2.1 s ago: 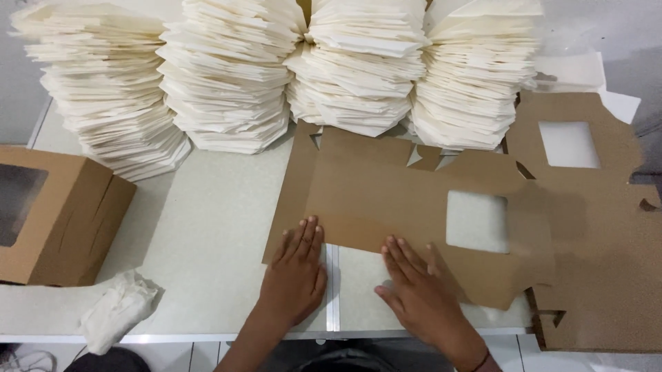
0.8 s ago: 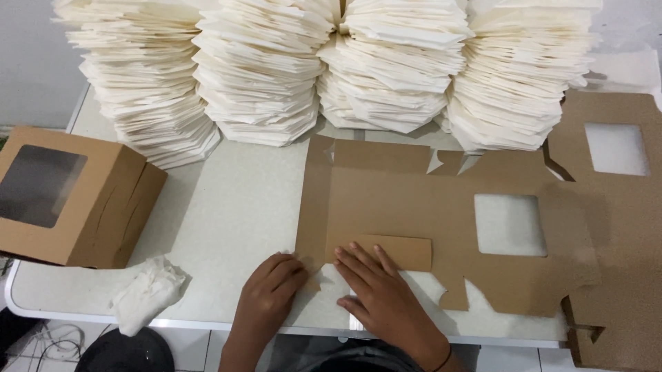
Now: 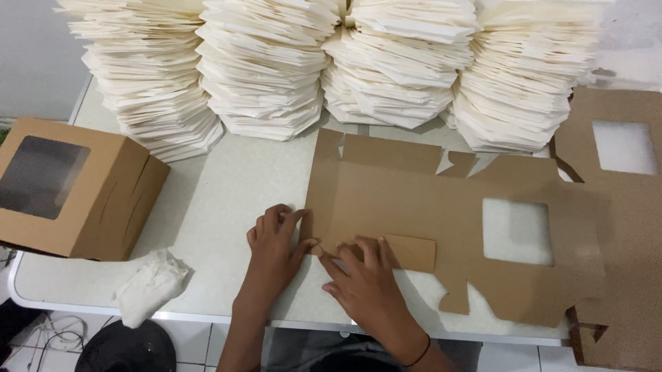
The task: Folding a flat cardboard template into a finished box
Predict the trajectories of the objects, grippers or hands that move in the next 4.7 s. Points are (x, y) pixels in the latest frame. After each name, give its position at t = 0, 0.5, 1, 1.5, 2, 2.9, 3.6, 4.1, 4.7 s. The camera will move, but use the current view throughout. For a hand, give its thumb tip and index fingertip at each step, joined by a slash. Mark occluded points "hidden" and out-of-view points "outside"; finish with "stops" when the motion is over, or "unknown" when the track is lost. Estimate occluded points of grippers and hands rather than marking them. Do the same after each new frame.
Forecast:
brown cardboard box template with window: (443, 217) (444, 217) (445, 216) (446, 214) (431, 219) (392, 214) (392, 213) (391, 213) (388, 206)
left hand: (315, 241)/(306, 213) (311, 249)/(289, 206) (312, 249)/(282, 191) (314, 248)/(279, 191) (303, 257)/(282, 200) (382, 277)/(395, 269) (387, 279)/(393, 269) (391, 282)/(401, 260) (388, 286)/(396, 257)
right hand: (325, 287)/(322, 254) (327, 279)/(323, 254) (326, 285)/(325, 256) (325, 297)/(322, 258) (437, 317)/(448, 261) (414, 274)/(419, 247) (412, 270)/(421, 231) (417, 269)/(421, 220) (400, 265)/(421, 213)

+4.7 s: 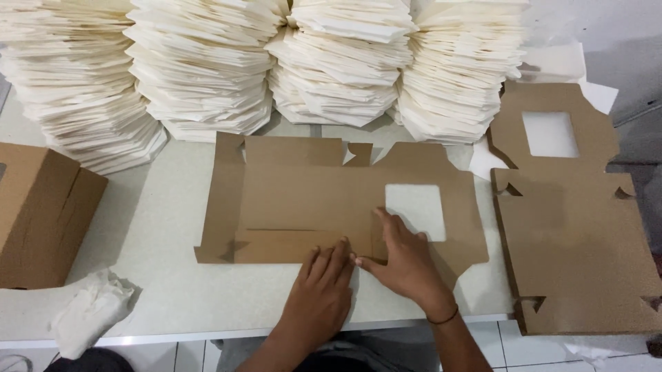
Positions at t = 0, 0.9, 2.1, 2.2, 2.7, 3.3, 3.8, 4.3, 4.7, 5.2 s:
brown cardboard box template with window: (343, 207) (297, 199) (295, 203) (295, 204) (298, 204) (294, 203) (292, 204) stops
left hand: (347, 285)/(353, 256) (310, 250)/(331, 235) (277, 290)/(275, 278) (259, 284)/(259, 273) (239, 253)/(244, 247) (321, 293)/(319, 285) (349, 274)/(355, 277) (351, 268)/(375, 247) (361, 259)/(364, 248) (359, 248)/(350, 259)
right hand: (359, 264)/(375, 210) (381, 283)/(393, 236) (384, 279)/(391, 241) (384, 280)/(391, 241) (384, 278)/(392, 241) (386, 279)/(388, 254) (375, 288)/(382, 254) (396, 258)/(380, 241) (395, 254)/(380, 245) (385, 252)/(381, 244)

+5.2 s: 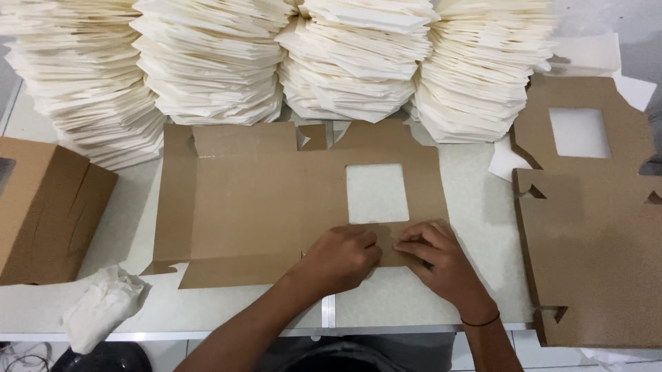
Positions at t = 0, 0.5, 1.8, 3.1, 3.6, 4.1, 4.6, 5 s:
left hand: (371, 249)/(362, 261) (366, 256)/(365, 257) (368, 244)/(368, 216) (371, 244)/(358, 201) (369, 243)/(359, 200) (340, 248)/(343, 194) (331, 251)/(344, 195) (329, 251)/(343, 195)
right hand: (399, 254)/(394, 246) (406, 253)/(396, 248) (402, 244)/(409, 215) (379, 243)/(414, 182) (421, 246)/(434, 180) (431, 243)/(433, 182) (432, 247)/(433, 179) (403, 252)/(431, 175)

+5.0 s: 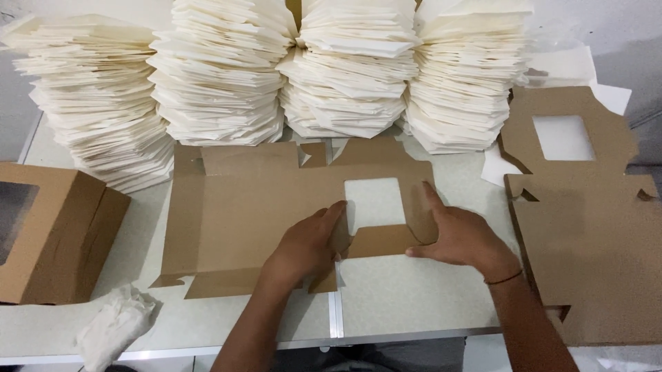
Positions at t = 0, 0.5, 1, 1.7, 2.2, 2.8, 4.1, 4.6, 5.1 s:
brown cardboard box template with window: (303, 212) (301, 216) (299, 219) (324, 237) (343, 185) (378, 165) (369, 184) stops
left hand: (333, 261)/(343, 207) (333, 265)/(342, 208) (350, 267)/(357, 254) (389, 305)/(396, 296) (377, 267)/(388, 259) (340, 240)/(350, 242) (337, 328)/(339, 326) (331, 317)/(340, 310) (339, 310)/(367, 270)
right hand: (403, 258)/(425, 185) (367, 259)/(393, 188) (417, 263)/(409, 227) (406, 190)/(404, 168) (454, 176)/(465, 166) (453, 259)/(463, 248) (427, 330)/(408, 317) (400, 317)/(401, 316) (388, 307)/(391, 276)

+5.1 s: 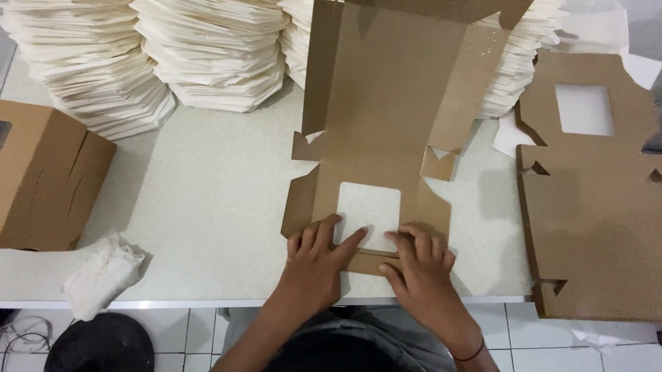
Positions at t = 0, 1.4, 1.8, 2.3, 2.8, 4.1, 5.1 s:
brown cardboard box template with window: (374, 139) (378, 139) (379, 149) (370, 166) (354, 226) (354, 205) (355, 175)
left hand: (333, 270)/(363, 232) (317, 264)/(310, 203) (298, 273)/(274, 220) (219, 238)/(230, 211) (268, 291)/(320, 251) (285, 248)/(301, 229) (308, 221)/(295, 227)
right hand: (382, 270)/(388, 240) (415, 281)/(405, 226) (442, 234)/(469, 199) (435, 262)/(458, 220) (468, 284)/(440, 255) (419, 243)/(420, 217) (399, 227)/(417, 249)

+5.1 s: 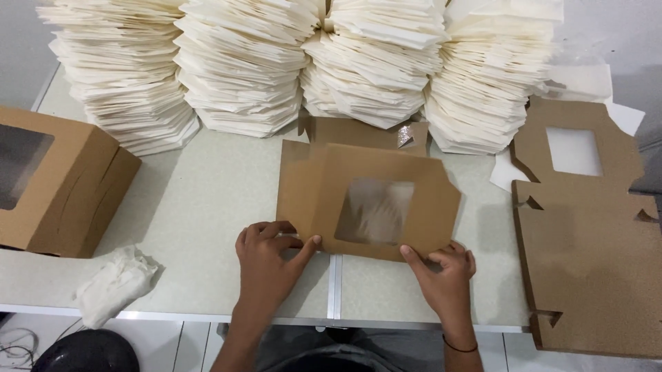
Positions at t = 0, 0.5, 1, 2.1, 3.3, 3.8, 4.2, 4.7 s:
brown cardboard box template with window: (362, 202) (355, 203) (356, 203) (356, 201) (313, 239) (326, 226) (361, 238) (356, 247)
left hand: (317, 242)/(304, 248) (315, 253)/(322, 210) (347, 258)/(355, 226) (327, 295)/(308, 243) (245, 289)/(233, 281) (234, 214)/(218, 197) (307, 159)/(280, 123) (290, 257)/(317, 244)
right hand: (402, 253)/(420, 276) (392, 255)/(438, 229) (339, 306)/(350, 256) (403, 263)/(431, 213) (434, 257)/(462, 217) (504, 283)/(499, 253) (453, 265)/(459, 235) (415, 290)/(397, 283)

